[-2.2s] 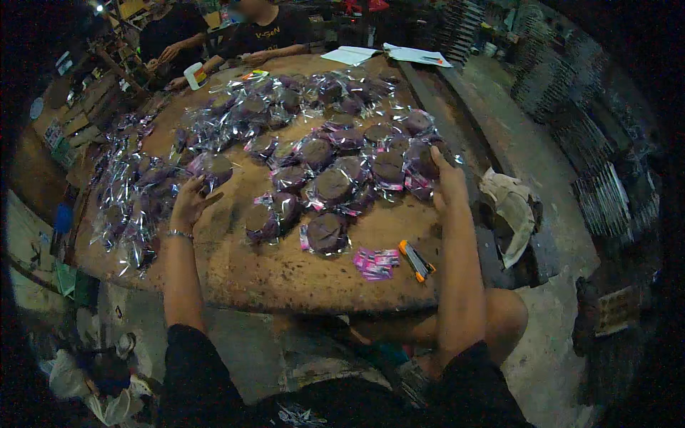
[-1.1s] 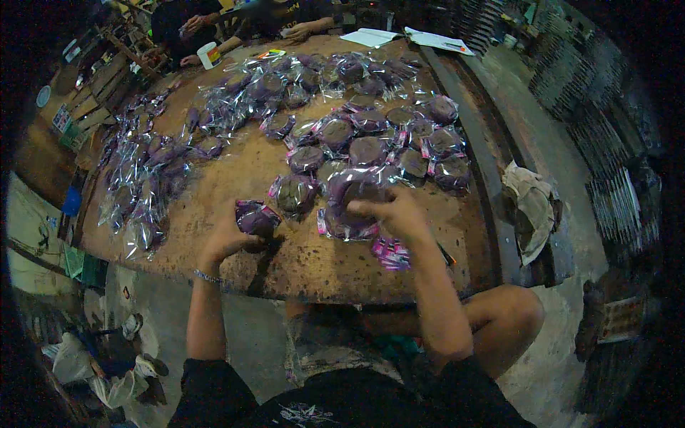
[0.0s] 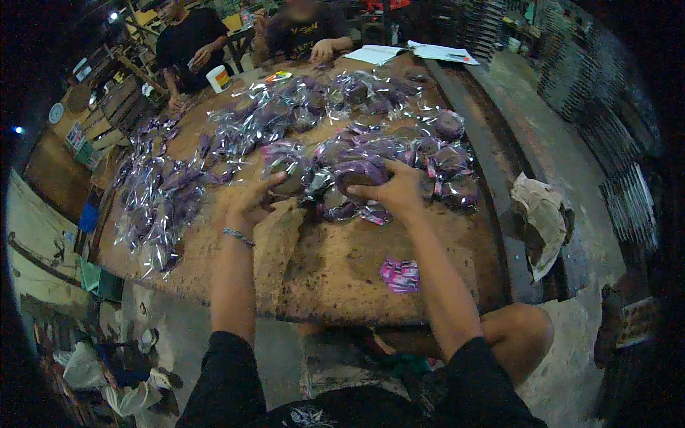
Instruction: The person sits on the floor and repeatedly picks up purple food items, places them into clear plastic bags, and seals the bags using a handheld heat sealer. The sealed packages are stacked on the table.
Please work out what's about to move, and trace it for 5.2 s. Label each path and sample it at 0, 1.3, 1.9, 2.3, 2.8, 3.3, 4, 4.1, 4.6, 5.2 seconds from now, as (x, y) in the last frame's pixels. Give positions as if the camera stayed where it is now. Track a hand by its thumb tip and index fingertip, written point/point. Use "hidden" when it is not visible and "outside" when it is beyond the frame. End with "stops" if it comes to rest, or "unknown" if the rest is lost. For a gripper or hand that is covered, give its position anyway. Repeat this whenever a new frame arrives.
bunch of labelled purple cake bags: (362, 177) (405, 214) (349, 267) (344, 273) (230, 176) hidden hidden hidden hidden hidden
bunch of labelled purple cake bags: hidden hidden hidden hidden (342, 152) (342, 152) (367, 160) (367, 170) (298, 225) (315, 236)
bunch of labelled purple cake bags: hidden hidden hidden hidden hidden (452, 193) (435, 192) (442, 179) (412, 204) (366, 245)
left hand: (287, 177)/(287, 172) (290, 236)/(291, 186) (332, 279)/(350, 255) (333, 294)/(335, 244) (233, 187)/(211, 167) (246, 181)/(240, 171) (365, 158)/(352, 145) (369, 169)/(356, 156) (306, 223)/(309, 204) (310, 248)/(307, 203)
right hand: (354, 190)/(375, 165) (400, 240)/(414, 205) (338, 300)/(351, 248) (345, 296)/(363, 238) (412, 240)/(426, 211) (392, 258)/(395, 234) (429, 207)/(449, 178) (436, 194)/(461, 168) (407, 210)/(419, 196) (360, 250)/(362, 227)

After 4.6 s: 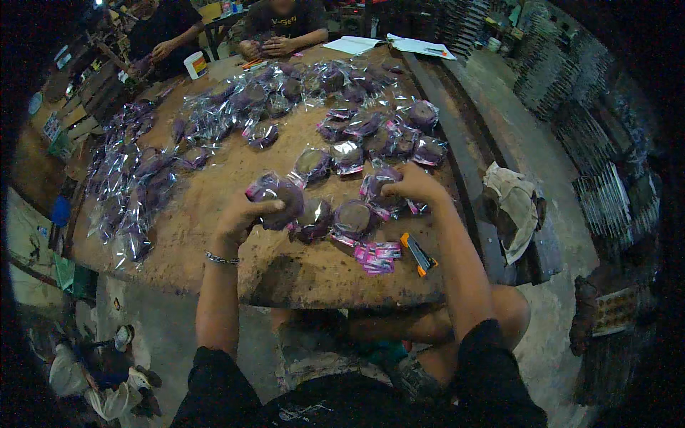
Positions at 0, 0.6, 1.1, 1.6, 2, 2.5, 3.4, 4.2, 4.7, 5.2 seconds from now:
bunch of labelled purple cake bags: (276, 200) (291, 214) (293, 163) (319, 145) (374, 147) (328, 159) (359, 123) hidden hidden hidden
bunch of labelled purple cake bags: (385, 187) (342, 224) (429, 198) (404, 195) (421, 169) (365, 135) (410, 182) (410, 188) (324, 205) (305, 196)
left hand: (281, 204)/(283, 186) (284, 230)/(281, 186) (294, 162)/(298, 155) (312, 157)/(312, 140) (374, 165)/(363, 146) (319, 192)/(309, 155) (354, 145)/(341, 120) (222, 159)/(219, 141) (317, 231)/(329, 205) (264, 196)/(288, 191)
right hand: (381, 193)/(392, 181) (335, 231)/(335, 210) (427, 196)/(434, 189) (398, 204)/(419, 182) (423, 170)/(424, 168) (356, 141)/(372, 138) (404, 190)/(421, 181) (406, 196)/(417, 183) (319, 230)/(335, 197) (434, 158)/(446, 138)

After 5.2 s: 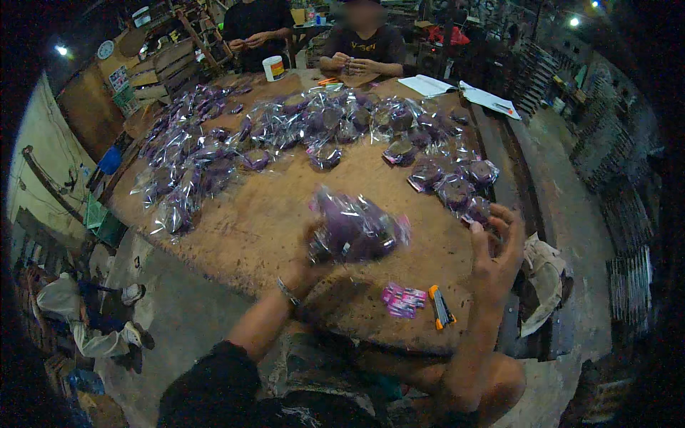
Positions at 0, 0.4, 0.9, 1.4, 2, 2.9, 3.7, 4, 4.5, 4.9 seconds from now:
bunch of labelled purple cake bags: hidden hidden (400, 152) (418, 163) (406, 210) (404, 213) (401, 211) (402, 208) (367, 195) (371, 229)
bunch of labelled purple cake bags: hidden hidden (455, 189) (451, 191) (435, 227) (434, 241) (434, 241) (434, 241) (434, 251) (482, 234)
left hand: (314, 216)/(337, 217) (279, 147)/(278, 146) (332, 161)/(330, 159) (431, 170)/(420, 150) (407, 203)/(398, 182) (393, 219)/(390, 206) (404, 226)/(396, 194) (405, 224)/(395, 188) (376, 203)/(363, 185) (369, 240)/(377, 218)
right hand: (478, 224)/(493, 206) (429, 234)/(434, 227) (478, 203)/(492, 200) (457, 201)/(474, 192) (443, 236)/(457, 218) (454, 162)/(474, 147) (452, 209)/(472, 189) (462, 199)/(477, 181) (424, 257)/(433, 226) (476, 231)/(475, 230)

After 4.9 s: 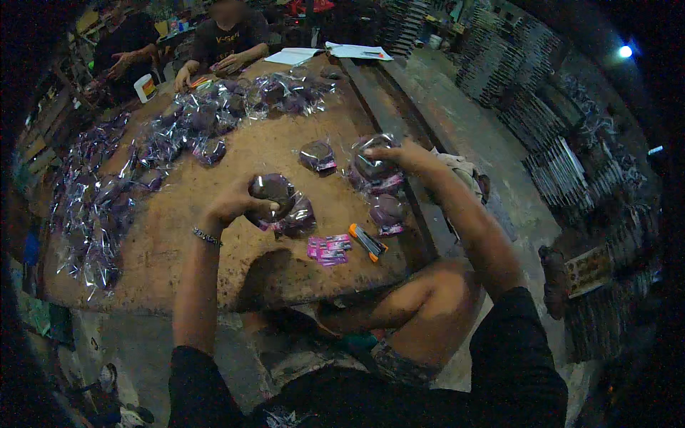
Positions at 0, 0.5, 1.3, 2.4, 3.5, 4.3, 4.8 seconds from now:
bunch of labelled purple cake bags: (272, 197) (297, 210) (322, 152) (99, 123) hidden hidden hidden
bunch of labelled purple cake bags: (376, 160) (386, 191) (376, 197) (366, 205) (278, 243) hidden hidden
left hand: (274, 208)/(275, 186) (291, 228)/(291, 186) (326, 161)/(322, 148) (117, 139)/(87, 133) (292, 253)/(300, 224) (107, 132)/(124, 124) (291, 240)/(285, 221)
right hand: (370, 162)/(370, 163) (380, 197)/(382, 187) (377, 227)/(372, 196) (366, 221)/(369, 191) (308, 246)/(297, 194) (380, 232)/(378, 211) (436, 279)/(435, 257)

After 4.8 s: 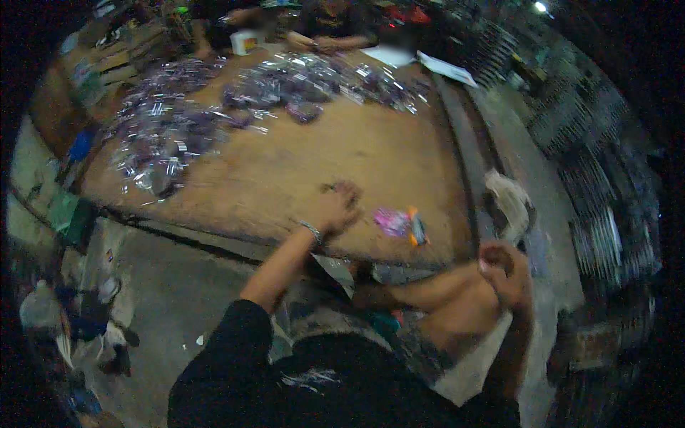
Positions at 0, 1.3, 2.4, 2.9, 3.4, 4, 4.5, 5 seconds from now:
orange stapler: (415, 226) (448, 228) (240, 203) (239, 212) (239, 215) (241, 200) (296, 183) (361, 166)
pile of unsealed purple cake bags: (166, 139) (166, 139) (166, 139) (188, 157) (188, 155) (238, 141) (281, 132) (348, 121)
purple cake in clear bag: (158, 178) (158, 178) (158, 178) (158, 178) (158, 178) hidden hidden (347, 154)
left hand: (361, 211)/(360, 193) (325, 193)/(323, 197) (145, 171)/(145, 173) (125, 169)/(116, 169) (139, 163)/(129, 161) (202, 134)/(188, 134) (244, 134)/(224, 138) (314, 123)/(295, 124)
right hand: (482, 268)/(486, 250) (449, 226)/(459, 219) (250, 209)/(237, 194) (247, 216)/(241, 202) (246, 218)/(239, 205) (251, 199)/(246, 191) (278, 216)/(277, 175) (356, 173)/(366, 141)

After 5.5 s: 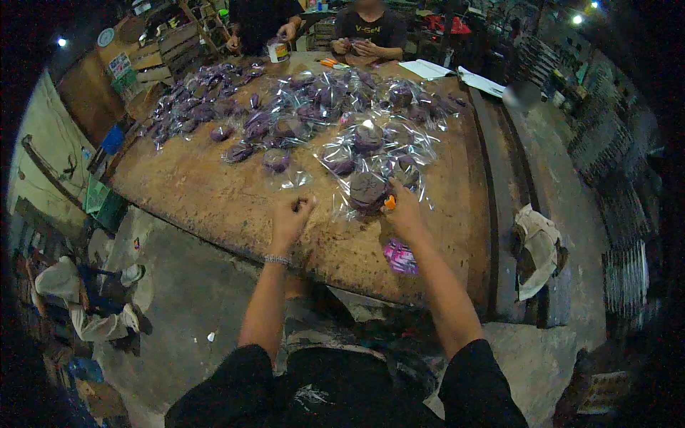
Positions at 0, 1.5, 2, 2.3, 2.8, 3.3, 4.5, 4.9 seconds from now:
orange stapler: (390, 202) (434, 289) (436, 271) (435, 270) (435, 311) (437, 303) (413, 327) (416, 324)
purple cake in clear bag: (367, 190) (419, 261) (355, 253) (385, 285) (381, 316) (371, 329) (377, 325) (377, 327)
left hand: (317, 204)/(311, 201) (349, 220)/(356, 203) (371, 257)/(366, 237) (384, 273)/(386, 264) (377, 296)/(380, 296) (374, 311)/(377, 313) (375, 277)/(389, 287) (388, 303)/(387, 311)
right hand: (389, 210)/(394, 183) (428, 269)/(421, 259) (404, 271)/(416, 256) (409, 264)/(411, 257) (421, 294)/(420, 297) (426, 286)/(425, 285) (389, 315)/(394, 312) (394, 310)/(397, 304)

